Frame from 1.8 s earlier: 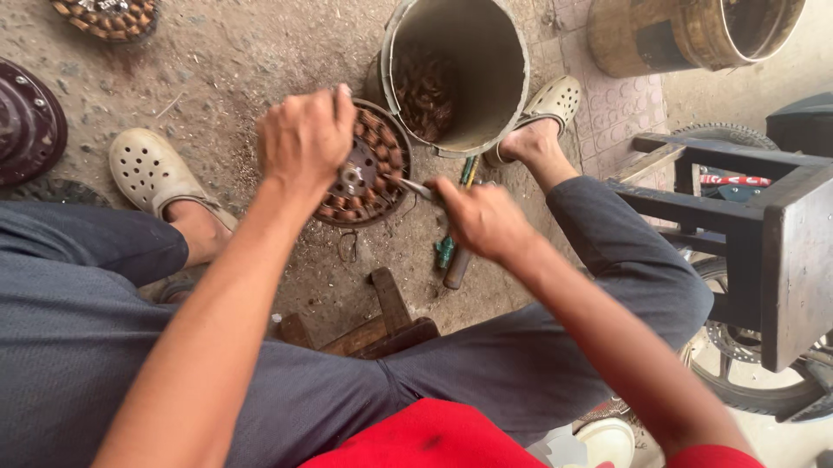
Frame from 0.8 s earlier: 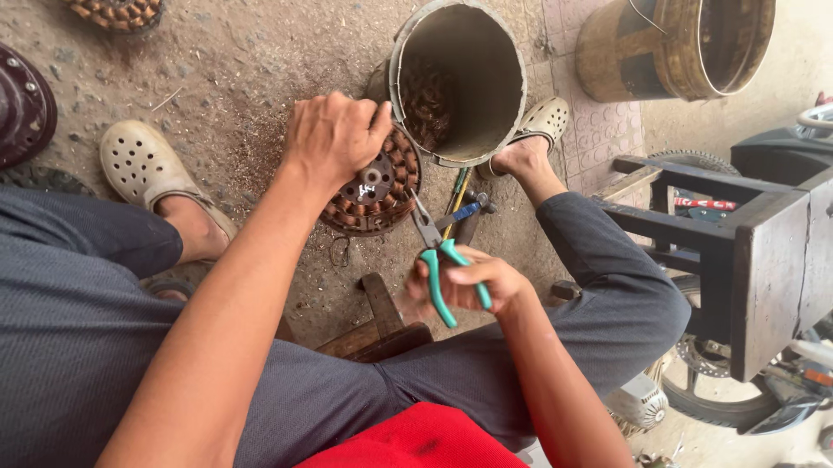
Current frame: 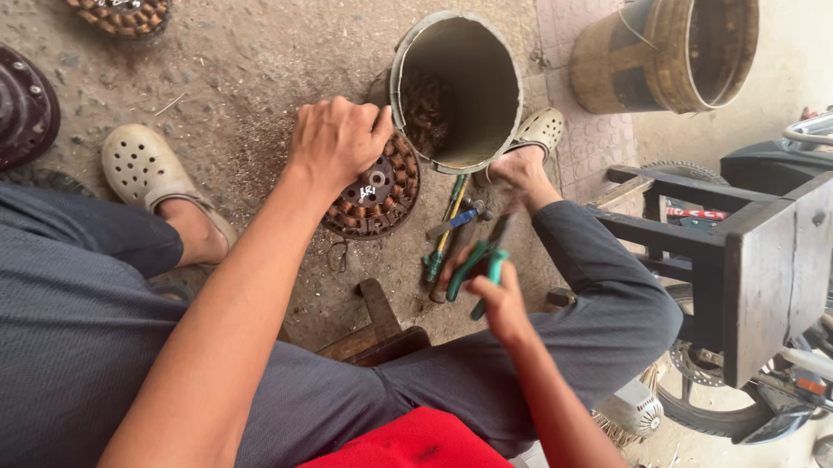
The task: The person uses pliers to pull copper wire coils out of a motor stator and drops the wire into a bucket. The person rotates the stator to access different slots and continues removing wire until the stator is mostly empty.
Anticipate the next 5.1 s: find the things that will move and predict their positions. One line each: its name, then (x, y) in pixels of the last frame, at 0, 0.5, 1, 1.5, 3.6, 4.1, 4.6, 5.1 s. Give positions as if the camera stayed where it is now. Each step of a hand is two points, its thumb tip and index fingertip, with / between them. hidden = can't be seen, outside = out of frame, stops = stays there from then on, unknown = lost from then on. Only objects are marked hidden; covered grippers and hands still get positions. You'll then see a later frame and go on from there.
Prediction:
teal-handled needle-nose pliers: (488, 250) (483, 184) (439, 279) (435, 271) (399, 310) (455, 261) (405, 300) (494, 250)
right hand: (467, 280)/(457, 255) (483, 206)/(499, 169) (443, 303)/(410, 286) (437, 282)/(408, 286) (410, 332)/(391, 258) (436, 279)/(473, 219) (415, 333)/(401, 265) (476, 296)/(466, 235)

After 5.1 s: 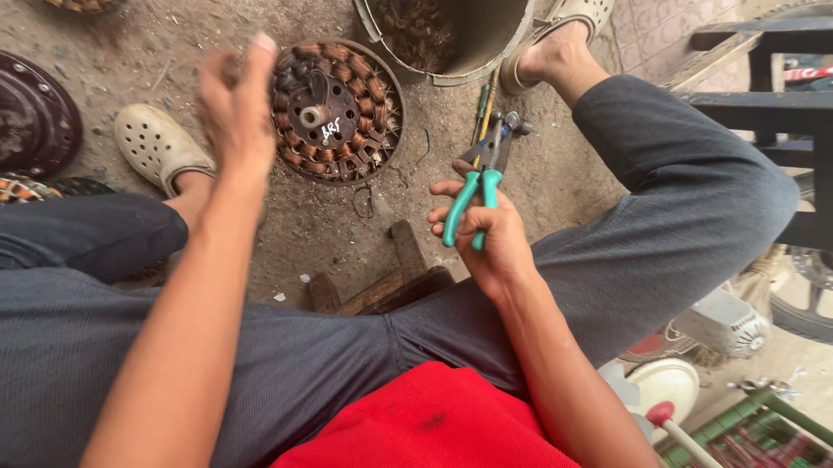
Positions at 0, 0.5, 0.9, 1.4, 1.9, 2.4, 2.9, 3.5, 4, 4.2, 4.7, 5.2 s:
round motor stator with copper coils: (333, 112) (326, 114) (326, 110) (328, 104) (327, 109) (323, 103) (320, 101) (321, 92) (327, 101) (330, 109) stops
teal-handled needle-nose pliers: (484, 175) (432, 196) (416, 210) (413, 191) (412, 187) (401, 174) (412, 179) (395, 175) (410, 170) (423, 177) (409, 189) (412, 184)
tangled copper wire coil: hidden hidden hidden hidden hidden hidden hidden (354, 116) (354, 116) (357, 133) stops
left hand: (263, 38)/(225, 42) (319, 71)/(305, 68) (351, 83)/(317, 40) (347, 79)/(309, 29) (348, 85)/(311, 41) (342, 77)/(308, 36) (343, 75)/(303, 41) (326, 51)/(302, 40) (333, 67)/(303, 36) (340, 76)/(308, 56) (346, 75)/(315, 63) (345, 73)/(316, 63)
right hand: (465, 231)/(455, 165) (425, 241)/(406, 189) (410, 235)/(413, 192) (422, 217)/(411, 161) (428, 210)/(381, 153) (430, 205)/(380, 142) (421, 199)/(382, 148) (387, 179)/(386, 127) (410, 193)/(385, 139) (416, 184)/(395, 137) (402, 201)/(393, 144) (413, 165)/(389, 149)

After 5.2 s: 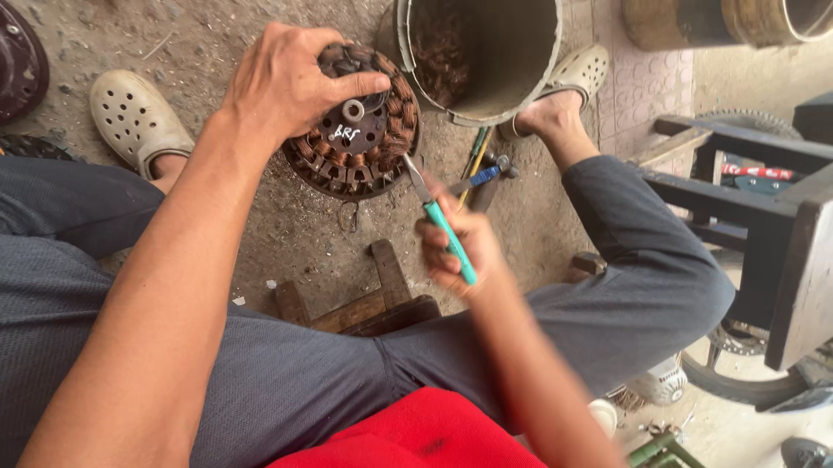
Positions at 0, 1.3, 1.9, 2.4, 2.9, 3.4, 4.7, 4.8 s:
round motor stator with copper coils: (351, 118) (359, 120) (367, 121) (371, 121) (374, 118) (376, 112) (378, 107) (380, 106)
teal-handled needle-nose pliers: (433, 211) (434, 221) (442, 212) (432, 190) (439, 190) (449, 199) stops
tangled copper wire coil: (394, 148) (388, 161) (395, 157) (412, 154) (399, 147) (410, 136) (430, 121) (432, 120)
left hand: (383, 87)/(348, 68) (394, 96)/(346, 69) (401, 96)/(351, 66) (400, 90)/(348, 56) (405, 92)/(354, 69) (403, 80)/(350, 55) (397, 66)/(346, 69) (399, 71)/(344, 81)
right hand: (439, 193)/(414, 171) (434, 247)/(426, 183) (442, 232)/(449, 189) (423, 193)/(426, 174) (452, 211)/(447, 179) (436, 195)/(402, 183) (475, 188)/(438, 191) (475, 188)/(436, 190)

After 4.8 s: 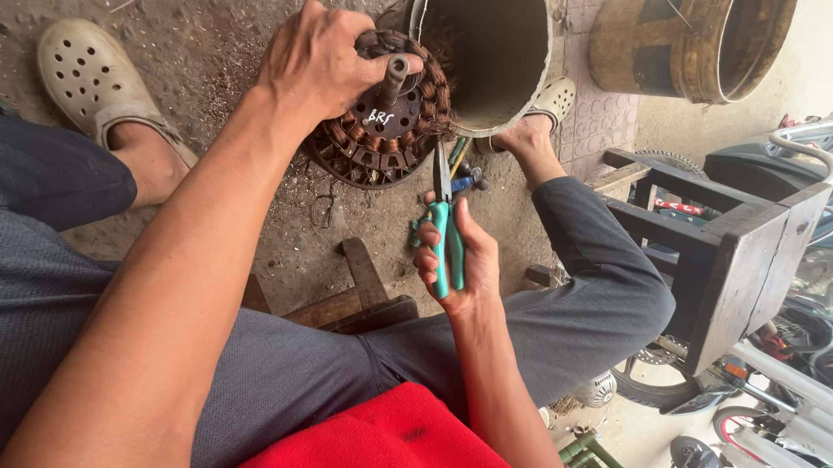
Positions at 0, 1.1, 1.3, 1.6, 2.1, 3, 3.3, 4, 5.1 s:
round motor stator with copper coils: (383, 103) (374, 105) (377, 104) (374, 109) (379, 110) (373, 114) (380, 119) stops
teal-handled needle-nose pliers: (444, 207) (461, 177) (469, 157) (463, 163) (460, 196) (443, 198) (437, 197) (441, 200) (416, 208)
tangled copper wire coil: (440, 127) (419, 137) (418, 132) (411, 139) (425, 143) (418, 144) (423, 150) (415, 146) (411, 146)
left hand: (410, 72)/(347, 70) (407, 81)/(354, 47) (409, 81)/(358, 50) (406, 85)/(358, 55) (416, 86)/(367, 51) (409, 85)/(360, 53) (415, 98)/(369, 60) (413, 85)/(374, 62) (414, 86)/(378, 56)
right hand: (467, 201)/(428, 197) (458, 194)/(482, 209) (465, 158)/(484, 164) (454, 189)/(452, 181) (444, 221)/(438, 200) (428, 210)/(451, 221) (421, 200)/(432, 184) (445, 221)/(442, 209) (404, 233)/(401, 229)

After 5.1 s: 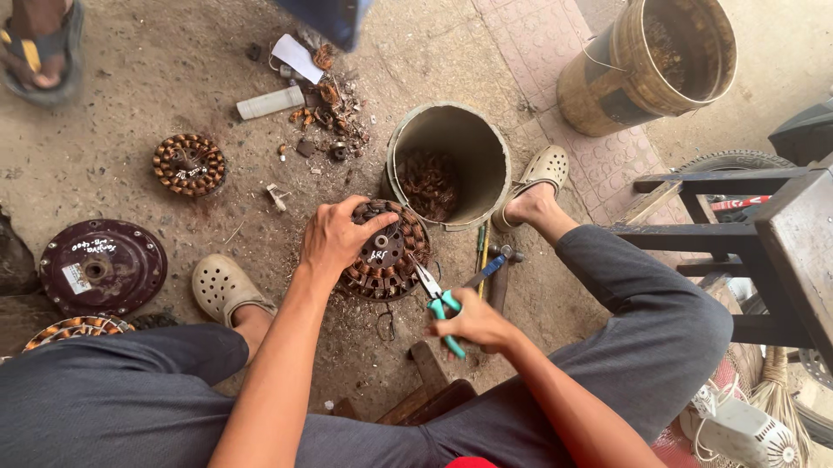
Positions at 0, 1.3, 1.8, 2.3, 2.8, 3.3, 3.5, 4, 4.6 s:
round motor stator with copper coils: (381, 247) (369, 250) (371, 248) (361, 248) (348, 248) (344, 246) (348, 243) (350, 239) (374, 241)
teal-handled needle-nose pliers: (439, 299) (455, 297) (461, 295) (460, 285) (462, 285) (463, 270) (464, 260) (455, 280) (451, 289)
tangled copper wire coil: (415, 256) (424, 254) (422, 259) (421, 258) (421, 255) (419, 253) (419, 245) (419, 237) (425, 243)
right hand: (434, 323)/(436, 320) (465, 328)/(453, 289) (471, 319)/(474, 274) (460, 303)/(472, 263) (464, 303)/(478, 262) (477, 293)/(467, 247) (474, 283)/(466, 238) (462, 303)/(446, 293) (464, 323)/(448, 276)

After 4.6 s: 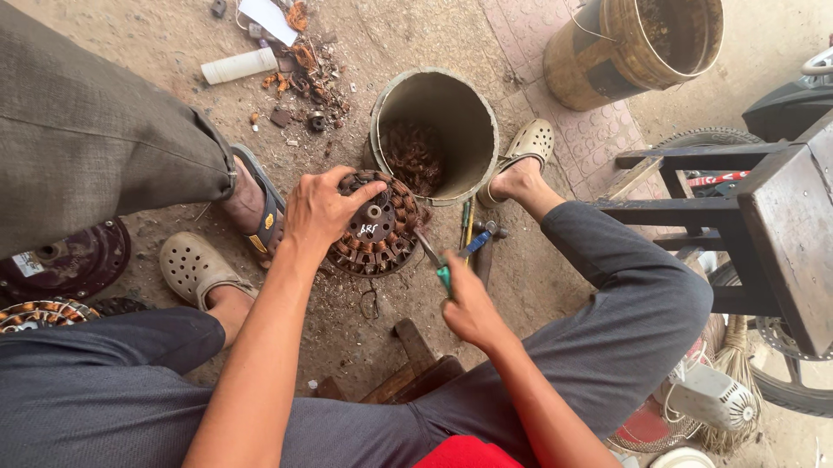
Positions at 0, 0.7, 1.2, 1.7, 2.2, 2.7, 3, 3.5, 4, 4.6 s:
round motor stator with copper coils: (370, 220) (384, 216) (416, 211) (467, 219) (464, 227) (464, 227) (464, 227) (464, 227) (486, 203) (413, 175)
teal-handled needle-nose pliers: (442, 270) (440, 264) (451, 286) (498, 223) (488, 239) (482, 259) (478, 273) (470, 300) (444, 292) (436, 294)
tangled copper wire coil: (415, 222) (406, 222) (429, 235) (496, 156) hidden hidden hidden hidden hidden hidden
left hand: (383, 189)/(354, 175) (374, 194)/(357, 178) (369, 199)/(374, 184) (371, 205)/(354, 186) (331, 193)/(351, 199) (463, 127)/(450, 165) (431, 145)/(421, 174) (341, 154)/(343, 172) (382, 176)/(358, 161) (383, 173)/(361, 159)
right hand: (455, 304)/(439, 257) (449, 288)/(434, 275) (463, 334)/(438, 307) (495, 248)/(492, 212) (497, 269)/(490, 229) (511, 180)/(510, 107) (491, 92)/(485, 14) (472, 318)/(456, 278) (446, 310)/(433, 270) (434, 308)/(430, 278)

